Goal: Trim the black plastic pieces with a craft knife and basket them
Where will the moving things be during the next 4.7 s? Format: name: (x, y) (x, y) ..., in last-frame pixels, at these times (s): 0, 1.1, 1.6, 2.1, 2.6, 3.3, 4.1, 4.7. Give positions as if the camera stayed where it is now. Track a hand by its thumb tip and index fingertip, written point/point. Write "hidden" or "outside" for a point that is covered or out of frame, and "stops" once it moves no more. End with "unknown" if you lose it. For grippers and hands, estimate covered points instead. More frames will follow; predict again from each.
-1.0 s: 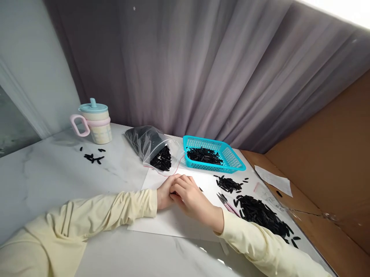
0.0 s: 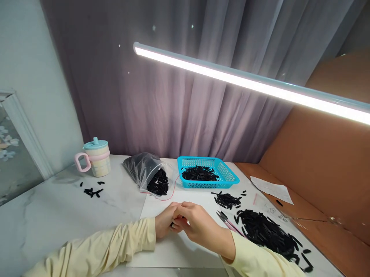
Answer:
bunch of black plastic pieces: (173, 225) (177, 242) (176, 241) (176, 242) (177, 236) (175, 230) stops
small black plastic piece: hidden (194, 237) (195, 237) (196, 239) (202, 245) (199, 239) stops
left hand: (191, 209)/(182, 214) (193, 243)/(200, 251) (193, 241)/(197, 255) (192, 244)/(196, 253) (198, 239)/(206, 249) (197, 237)/(203, 248) (197, 239)/(200, 246) (196, 238)/(200, 242)
right hand: (182, 220)/(175, 224) (200, 237)/(195, 238) (202, 240)/(196, 237) (198, 247)/(193, 233) (199, 247)/(202, 250) (203, 245)/(198, 235) stops

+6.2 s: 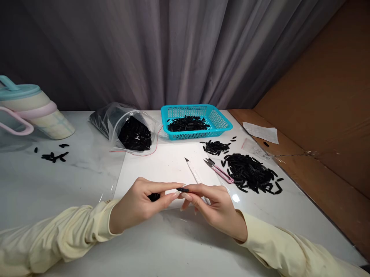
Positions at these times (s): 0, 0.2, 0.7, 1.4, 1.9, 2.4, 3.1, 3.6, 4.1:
white craft knife: (196, 179) (196, 179) (196, 179) (196, 179) (196, 179) (196, 179) (225, 158) (226, 180) (218, 187)
bunch of black plastic pieces: (154, 197) (154, 195) (155, 189) (156, 190) (157, 188) hidden hidden hidden hidden
small black plastic piece: (183, 189) (183, 190) (183, 194) (181, 194) (183, 191) (178, 184) (177, 179) (174, 177) (172, 174)
left hand: (173, 195)/(186, 186) (176, 194)/(185, 188) (180, 188)/(186, 196) (180, 189)/(174, 208) (180, 190)/(189, 193) (175, 183)/(181, 186) (172, 179)/(180, 181) (171, 176)/(177, 179) (171, 174)/(152, 184)
right hand: (186, 196)/(180, 194) (188, 196)/(181, 197) (187, 198)/(186, 201) (187, 198)/(184, 192) (190, 194)/(183, 187) (198, 174)/(186, 163) (207, 167)/(216, 186) (200, 184)/(201, 190) (183, 180)/(187, 184)

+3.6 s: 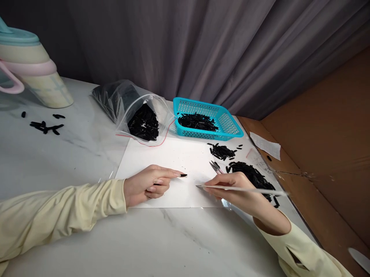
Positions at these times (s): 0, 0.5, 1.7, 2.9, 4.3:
white craft knife: (237, 189) (235, 197) (226, 207) (204, 218) (237, 200)
left hand: (181, 174)/(185, 178) (181, 172)/(159, 180) (179, 173)/(168, 181) (179, 173)/(174, 183) (185, 179)/(189, 183)
right hand: (207, 187)/(207, 193) (194, 181)/(197, 186) (190, 180)/(195, 191) (190, 186)/(183, 190) (192, 182)/(200, 192)

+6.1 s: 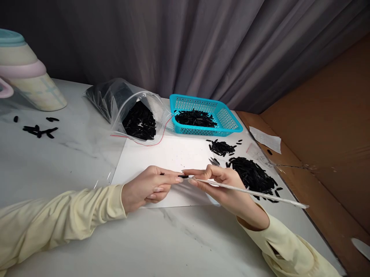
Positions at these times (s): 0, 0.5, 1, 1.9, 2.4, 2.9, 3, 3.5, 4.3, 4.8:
white craft knife: (240, 190) (229, 185) (200, 182) (198, 197) stops
bunch of black plastic pieces: (162, 174) (166, 152) (172, 161) (181, 177) (175, 171) (174, 178) (174, 178) (172, 170) (171, 168) (171, 166)
small black plastic piece: (183, 176) (185, 151) hidden hidden hidden hidden hidden hidden hidden hidden
left hand: (184, 178)/(187, 180) (186, 153)/(186, 150) (210, 114)/(205, 115) (188, 187)/(202, 165) (193, 181)/(199, 172) (191, 180)/(198, 177) (192, 179)/(198, 175) (194, 173)/(193, 175) (195, 167)/(190, 173) (197, 164)/(191, 173)
right hand: (193, 182)/(206, 188) (204, 175)/(200, 173) (204, 174)/(194, 167) (189, 181)/(187, 187) (202, 172)/(204, 183) (202, 177)/(202, 187) (202, 177)/(203, 188) (203, 177)/(197, 181) (199, 174)/(195, 175) (199, 175)/(194, 174)

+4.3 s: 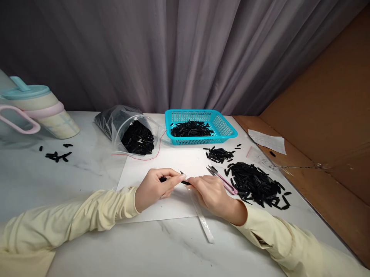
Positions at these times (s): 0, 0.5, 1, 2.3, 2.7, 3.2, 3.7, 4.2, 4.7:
bunch of black plastic pieces: (163, 179) (163, 178) (164, 181) (163, 180) (162, 179) (162, 182) (163, 181) (167, 188) (166, 190)
small black plastic piece: (186, 182) (185, 181) (187, 183) (202, 126) hidden hidden hidden hidden hidden
small black plastic piece: hidden hidden hidden hidden hidden hidden (175, 174) (188, 185) (190, 185)
left hand: (185, 177)/(183, 184) (186, 174)/(183, 183) (186, 178)/(180, 188) (172, 157)/(185, 178) (169, 152)/(171, 177) (172, 151)/(169, 180) (177, 157)/(181, 184) (188, 176)/(184, 182) (187, 181)/(189, 186)
right hand: (190, 184)/(188, 185) (191, 184)/(188, 184) (192, 186)/(189, 187) (202, 130)/(204, 126) (170, 173)/(161, 173) (178, 178)/(169, 181) (181, 173)/(169, 177) (195, 185)/(191, 182) (198, 187)/(194, 186)

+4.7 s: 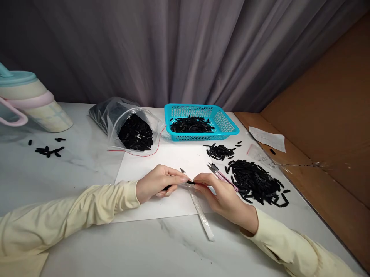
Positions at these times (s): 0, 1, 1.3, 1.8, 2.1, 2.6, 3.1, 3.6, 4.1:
bunch of black plastic pieces: (166, 188) hidden hidden hidden hidden (167, 178) (167, 179) (167, 182) (168, 184)
left hand: (188, 179)/(190, 183) (187, 177)/(187, 183) (189, 174)/(186, 184) (188, 174)/(186, 180) (188, 175)/(188, 180) (187, 178)/(189, 179) (188, 179)/(190, 175) (186, 181)/(190, 180) (187, 182)/(189, 179)

